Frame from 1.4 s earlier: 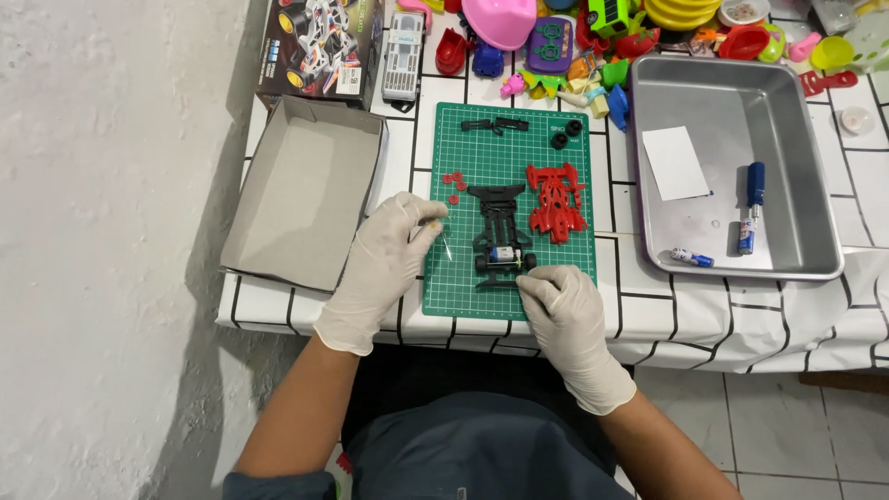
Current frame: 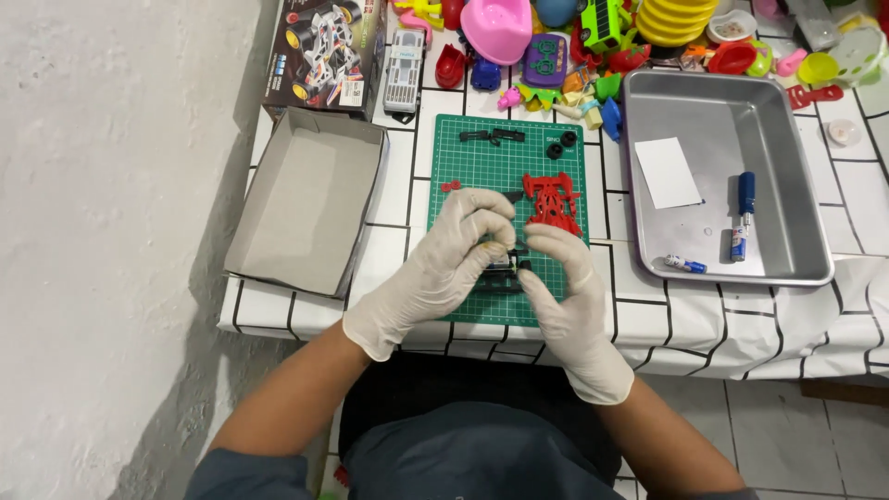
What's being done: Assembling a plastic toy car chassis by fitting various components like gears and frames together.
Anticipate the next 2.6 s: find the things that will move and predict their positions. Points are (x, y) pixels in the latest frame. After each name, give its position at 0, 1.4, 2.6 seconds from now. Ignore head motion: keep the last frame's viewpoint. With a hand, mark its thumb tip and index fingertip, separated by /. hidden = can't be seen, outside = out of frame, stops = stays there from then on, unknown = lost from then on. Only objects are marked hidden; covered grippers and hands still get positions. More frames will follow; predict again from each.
black toy wheel: (554, 151) (514, 136) (492, 176)
thin metal axle rod: (511, 250) hidden (510, 185)
left hand: (505, 245)/(509, 245) (516, 152)/(525, 123) (501, 186)/(502, 160)
right hand: (521, 265)/(525, 240) (550, 165)/(550, 143) (524, 183)/(515, 181)

